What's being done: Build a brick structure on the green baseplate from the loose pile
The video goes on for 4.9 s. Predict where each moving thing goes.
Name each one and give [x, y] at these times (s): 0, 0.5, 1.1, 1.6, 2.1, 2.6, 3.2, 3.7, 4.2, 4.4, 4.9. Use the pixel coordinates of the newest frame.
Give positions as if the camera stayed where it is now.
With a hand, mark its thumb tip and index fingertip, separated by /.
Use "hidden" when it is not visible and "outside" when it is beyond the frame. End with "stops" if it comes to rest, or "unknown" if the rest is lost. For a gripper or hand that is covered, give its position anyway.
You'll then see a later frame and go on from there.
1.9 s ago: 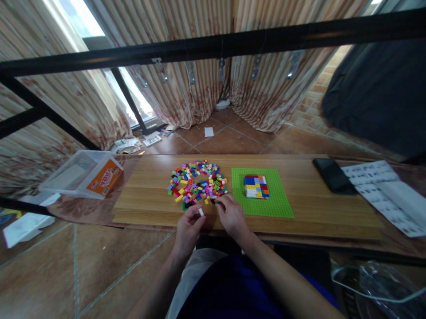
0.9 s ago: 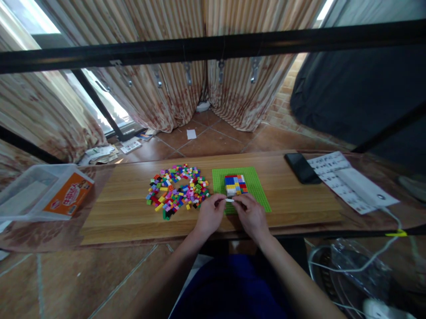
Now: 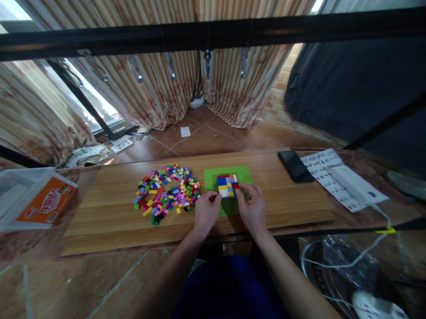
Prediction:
left hand: [220, 196]/[222, 198] [220, 196]/[222, 198] [211, 203]/[215, 202] [192, 222]/[197, 222] [189, 219]/[193, 218] [176, 216]/[179, 208] [173, 201]/[155, 193] [134, 197]/[123, 192] [121, 199]/[116, 195] stops
right hand: [239, 190]/[238, 186] [229, 191]/[233, 182] [249, 189]/[244, 184] [211, 175]/[216, 167] [207, 180]/[213, 174] [210, 182]/[214, 176] [211, 183]/[216, 177] [211, 184]/[216, 178] [182, 178]/[182, 172] [166, 176]/[165, 172] [166, 180]/[164, 181]

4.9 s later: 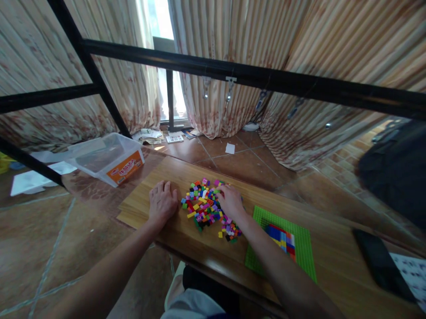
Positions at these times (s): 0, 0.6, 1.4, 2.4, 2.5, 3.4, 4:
lime green brick: hidden [266, 209] [311, 241] [277, 224] stops
right hand: [218, 193]/[215, 193] [268, 213]/[266, 204] [308, 241]/[304, 237] [276, 227]/[271, 221] [276, 227]/[271, 221] [275, 226]/[269, 221] [298, 214]/[292, 212]

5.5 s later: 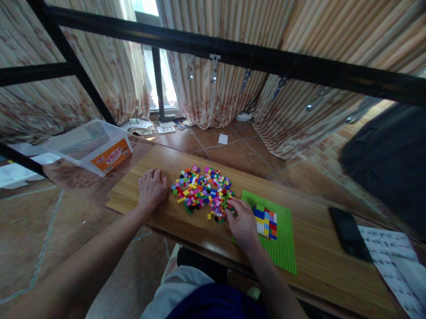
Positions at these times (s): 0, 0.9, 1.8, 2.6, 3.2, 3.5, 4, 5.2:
lime green brick: hidden hidden hidden [235, 209] [226, 197] [229, 194] hidden hidden
right hand: [228, 208]/[226, 202] [211, 208]/[210, 198] [218, 192]/[215, 192] [233, 212]/[230, 203] [229, 198]/[226, 193] [232, 197]/[229, 196] [223, 199]/[225, 198] [206, 171]/[203, 169]

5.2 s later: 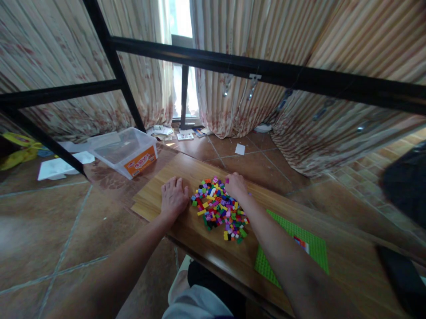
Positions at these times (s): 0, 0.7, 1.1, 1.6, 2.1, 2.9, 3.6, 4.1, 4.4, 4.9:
pink brick: [227, 181] [252, 201] [275, 219] [263, 222] [249, 226] [245, 227] stops
right hand: [227, 183]/[223, 181] [260, 207]/[254, 197] [284, 229]/[276, 212] [270, 229]/[264, 217] [254, 228]/[245, 229] [250, 219]/[242, 215] [253, 225]/[251, 216] [254, 214]/[251, 208] [246, 233]/[239, 225] [244, 225]/[239, 226]

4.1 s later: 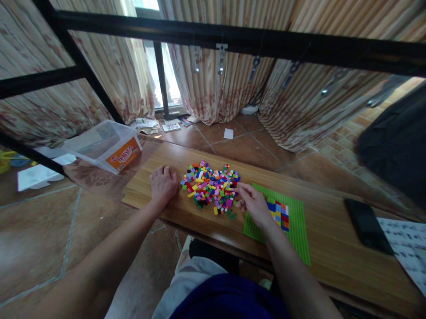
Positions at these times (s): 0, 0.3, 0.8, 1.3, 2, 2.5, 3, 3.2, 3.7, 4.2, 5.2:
pink brick: [229, 203] [229, 203] [229, 201] [229, 200] [245, 226] [258, 242] [289, 219] [282, 206] [269, 201] [269, 200] [268, 198]
pink brick: hidden hidden hidden hidden [242, 226] [254, 243] [259, 232] [254, 228] [250, 231] [250, 230] [269, 230]
left hand: [174, 174]/[169, 167] [174, 174]/[169, 167] [174, 173]/[169, 167] [170, 172]/[166, 166] [248, 228]/[241, 224] [263, 247]/[260, 248] [267, 234]/[258, 231] [261, 234]/[256, 231] [256, 234]/[254, 235] [256, 235]/[254, 237] [277, 234]/[269, 223]
right hand: [238, 188]/[236, 184] [233, 206]/[228, 201] [231, 199]/[227, 202] [230, 203]/[228, 200] [245, 230]/[239, 222] [258, 241]/[253, 241] [292, 223]/[285, 219] [286, 211]/[280, 207] [274, 201]/[268, 204] [273, 205]/[265, 205] [271, 236]/[266, 224]

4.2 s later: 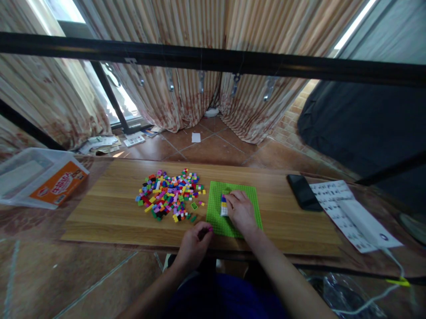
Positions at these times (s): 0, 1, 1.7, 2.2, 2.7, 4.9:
pink brick: [210, 229] [222, 225] [232, 191] [232, 192] [231, 192] [232, 198]
left hand: [214, 232]/[214, 234] [225, 226]/[222, 217] [220, 205]/[222, 193] [222, 204]/[223, 195] [222, 205]/[223, 194] [124, 213]/[122, 204]
right hand: [227, 199]/[222, 200] [222, 229]/[218, 219] [231, 196]/[230, 191] [229, 196]/[228, 192] [229, 199]/[228, 193] unknown

